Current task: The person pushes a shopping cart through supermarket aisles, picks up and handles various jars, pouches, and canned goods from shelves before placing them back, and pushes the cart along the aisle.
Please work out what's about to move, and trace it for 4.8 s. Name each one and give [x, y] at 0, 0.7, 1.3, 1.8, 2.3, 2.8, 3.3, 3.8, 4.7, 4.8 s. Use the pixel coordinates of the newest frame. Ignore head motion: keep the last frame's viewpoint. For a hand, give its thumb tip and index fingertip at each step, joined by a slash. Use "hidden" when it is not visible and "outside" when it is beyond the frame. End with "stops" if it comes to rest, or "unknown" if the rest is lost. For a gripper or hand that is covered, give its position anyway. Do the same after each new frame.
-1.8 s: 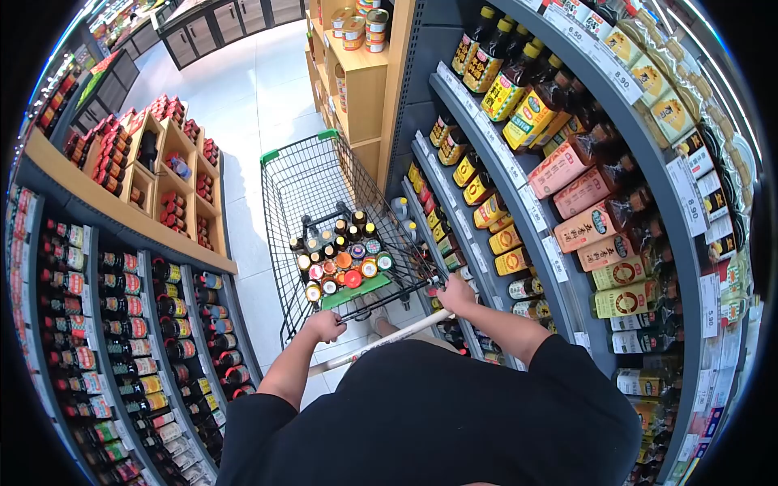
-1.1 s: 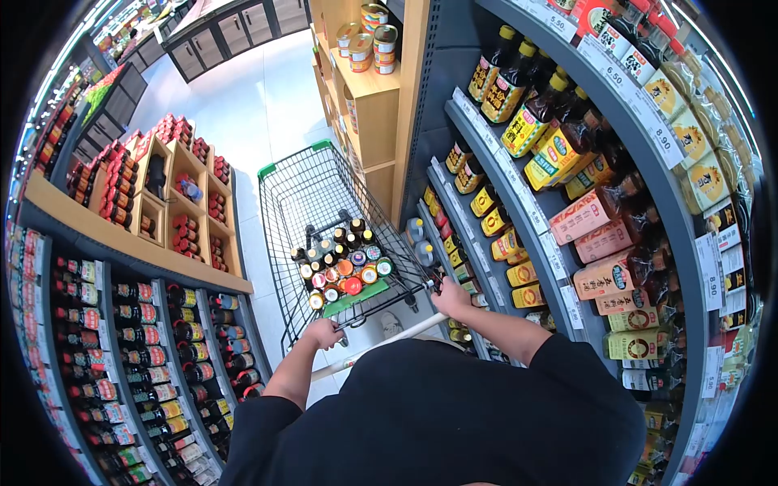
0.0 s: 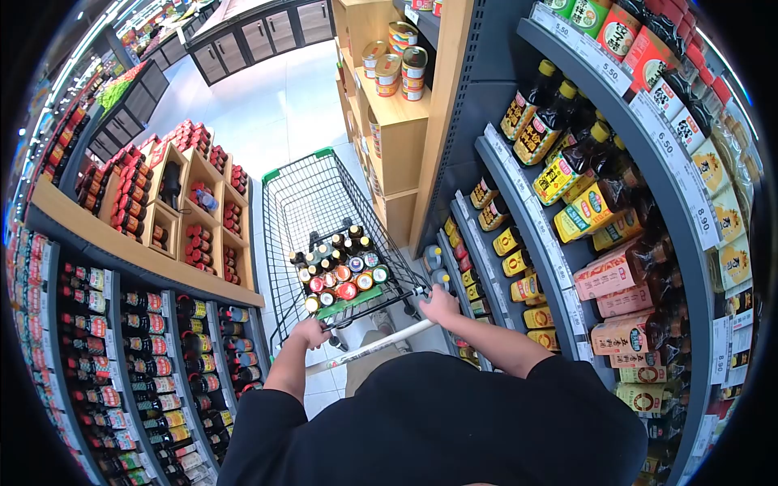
wire shopping cart with green trim: [328, 241] [320, 229] [311, 218] [307, 210] [301, 202] [299, 203] [298, 200] [296, 188] [300, 168] [299, 165]
left hand: [328, 331]/[324, 336] [320, 321]/[315, 326] [309, 305]/[306, 311] [298, 293]/[296, 299] [294, 283]/[292, 288] [290, 285]/[287, 290] [286, 280]/[284, 285] [281, 267]/[277, 272] [277, 247]/[275, 251] [277, 245]/[275, 249]
right hand: [421, 299]/[432, 293] [410, 292]/[422, 284] [400, 278]/[413, 273] [392, 269]/[405, 265] [386, 259]/[399, 256] [381, 267]/[395, 262] [376, 264]/[390, 260] [367, 252]/[380, 248] [367, 233]/[373, 229] [368, 232]/[373, 229]

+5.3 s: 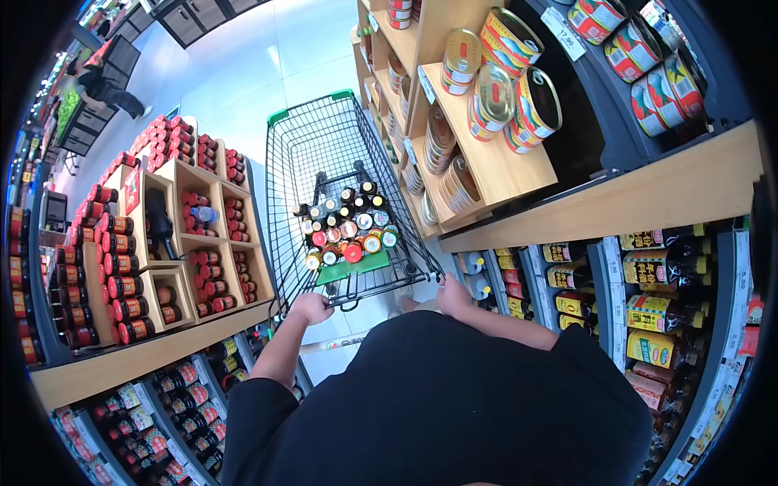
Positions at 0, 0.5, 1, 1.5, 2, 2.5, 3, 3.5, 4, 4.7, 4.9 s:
wire shopping cart with green trim: [337, 197] [335, 181] [333, 163] [325, 149] [312, 128] [303, 117] [314, 106] [316, 102] [316, 102] [316, 102] [304, 106]
yellow and red oval fish can: [492, 97] [492, 97] [492, 97] [492, 97] [492, 97] [493, 91] [485, 107] [469, 124] [490, 94] [488, 83] [488, 83]
left hand: [332, 307]/[326, 307] [334, 290]/[329, 289] [326, 269]/[322, 274] [310, 247]/[307, 253] [313, 212]/[311, 201] [335, 213]/[338, 208] [360, 180]/[359, 170] [437, 133]/[454, 80] [464, 147]/[473, 99] [374, 165]/[375, 156] [329, 203]/[324, 198]
right hand: [441, 286]/[444, 281] [442, 257]/[446, 254] [429, 237]/[436, 233] [413, 214]/[421, 209] [477, 114]/[508, 101] [473, 101]/[501, 92] [516, 116]/[487, 110] [492, 137]/[476, 134] [474, 112]/[497, 101] [434, 148]/[444, 136] [395, 180]/[401, 177]

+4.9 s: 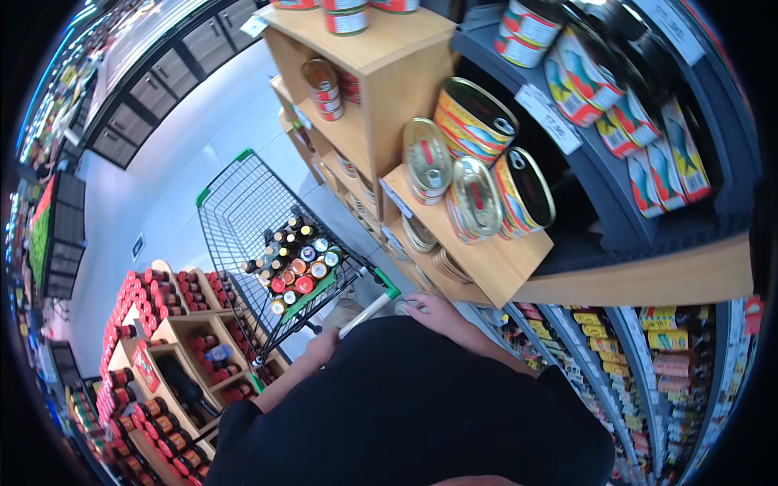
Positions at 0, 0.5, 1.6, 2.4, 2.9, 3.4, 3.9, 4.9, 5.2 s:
wire shopping cart with green trim: [280, 247] [272, 230] [236, 193] [233, 159] [234, 144] [234, 144] [234, 144] [200, 132] [198, 130]
red oval fish can: [319, 77] [319, 77] [319, 77] [321, 72] [303, 78] [319, 67] [303, 62] stops
left hand: [350, 336]/[341, 330] [336, 326]/[335, 323] [284, 258]/[274, 266] [274, 196]/[273, 198] [298, 89]/[305, 69] [318, 110]/[323, 85] [263, 170]/[265, 168] [210, 192]/[212, 202] [195, 195]/[196, 208]
right hand: [408, 306]/[409, 295] [381, 291]/[386, 303] [326, 158]/[341, 131] [324, 90]/[338, 74] [337, 82]/[326, 99] [326, 93]/[338, 77] [303, 125]/[309, 115] [251, 154]/[257, 154] [236, 136]/[240, 140]

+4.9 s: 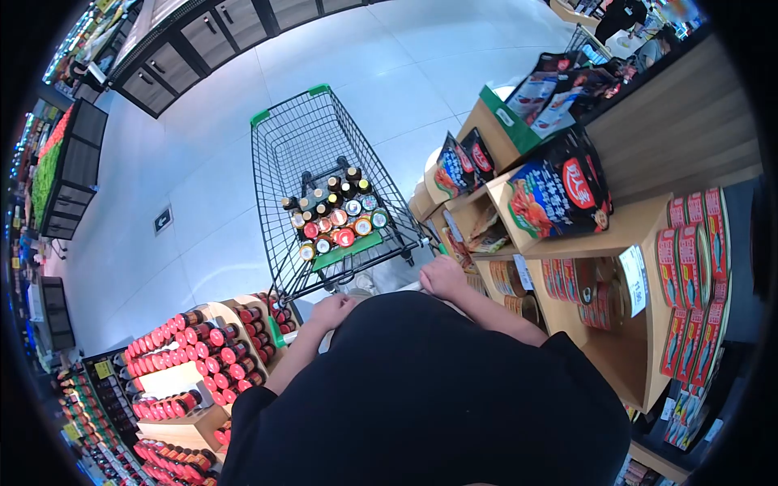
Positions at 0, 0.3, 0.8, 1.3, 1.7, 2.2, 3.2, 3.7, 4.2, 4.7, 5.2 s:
wire shopping cart with green trim: [326, 192] [309, 172] [293, 128] [259, 111] [231, 116] [215, 120] [210, 118] [224, 123] [238, 119] [259, 101] [281, 107]
left hand: [348, 299]/[341, 301] [301, 271]/[298, 281] [286, 236]/[284, 248] [251, 206]/[245, 213] [244, 187]/[233, 193] [243, 164]/[235, 173] [264, 131]/[258, 145] [293, 114]/[290, 131] [322, 96]/[322, 111] [340, 69]/[346, 81] [339, 68]/[350, 81]
right hand: [424, 269]/[431, 270] [393, 222]/[396, 226] [372, 173]/[378, 177] [334, 144]/[340, 145] [314, 120]/[316, 110] [298, 95]/[298, 89] [282, 74]/[271, 73] [282, 70]/[269, 73] [281, 69]/[264, 79] [273, 59]/[266, 70] [256, 73]/[256, 76]

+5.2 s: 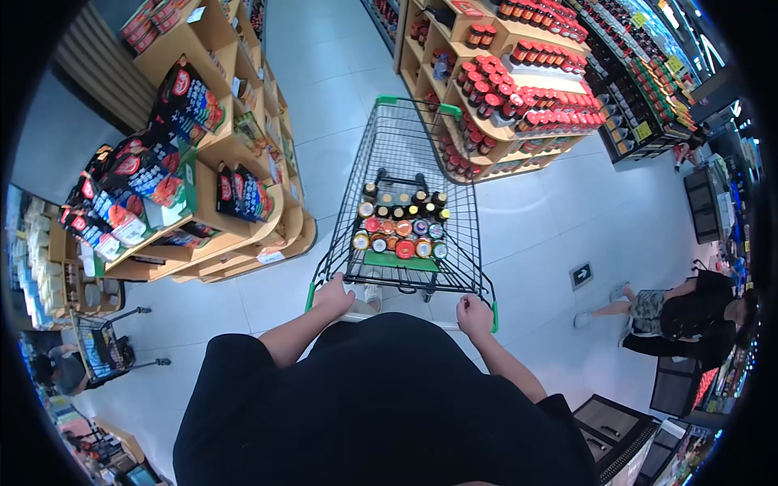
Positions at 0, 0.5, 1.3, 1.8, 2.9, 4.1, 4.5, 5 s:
wire shopping cart with green trim: [405, 200] [357, 138] [337, 84] [324, 71] [257, 43] [257, 43] [291, 66] [297, 70]
black and blue seasoning pouch: [249, 194] [249, 194] [249, 194] [249, 194] [218, 108] [265, 87] [237, 173] [241, 193]
left hand: [353, 286]/[341, 270] [342, 238]/[330, 231] [315, 165]/[313, 171] [288, 214]/[267, 225] [194, 122]/[199, 119] [248, 106]/[252, 101] [239, 193]/[242, 197] [248, 208]/[253, 220]
right hand: [465, 292]/[466, 291] [435, 236]/[443, 241] [392, 168]/[403, 165] [362, 135]/[370, 131] [273, 100]/[260, 91] [283, 87]/[281, 84] [331, 115]/[330, 104] [332, 113]/[334, 107]

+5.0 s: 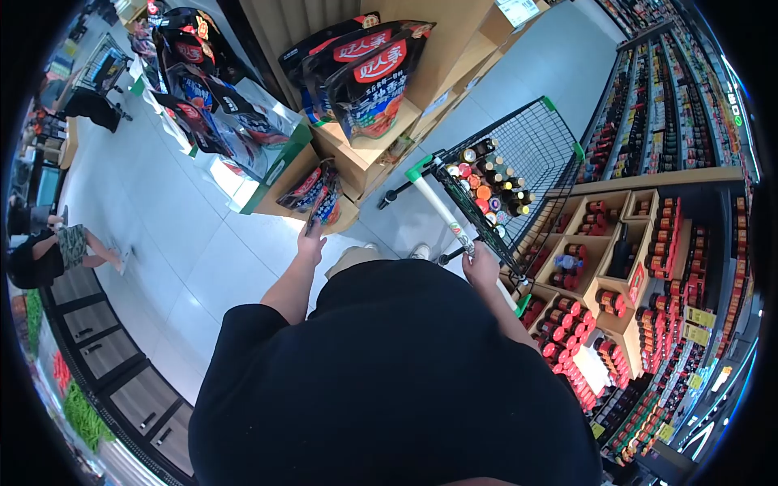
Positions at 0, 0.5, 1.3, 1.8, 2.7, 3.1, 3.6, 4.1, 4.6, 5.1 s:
wire shopping cart with green trim: [498, 180] [504, 170] [526, 184] [582, 178] [524, 174] [515, 169] [518, 165] [534, 150] [576, 127] [560, 128]
black and blue seasoning pouch: [376, 85] [376, 85] [423, 139] [524, 162] [368, 111] [364, 89] [380, 84] stops
left hand: [317, 214]/[313, 215] [336, 230]/[332, 231] [390, 156]/[395, 154] [496, 211]/[488, 184] [356, 135]/[347, 130] [364, 132]/[348, 117] [437, 204]/[443, 192] [452, 203]/[457, 188] [570, 156]/[572, 143] outside
right hand: [465, 251]/[473, 246] [465, 250]/[473, 248] [466, 248]/[480, 222] [526, 208]/[516, 198] [468, 239]/[468, 233] [488, 257]/[485, 267] [504, 271]/[501, 281] [524, 252]/[520, 262] [512, 197]/[511, 189] [514, 183]/[520, 168]

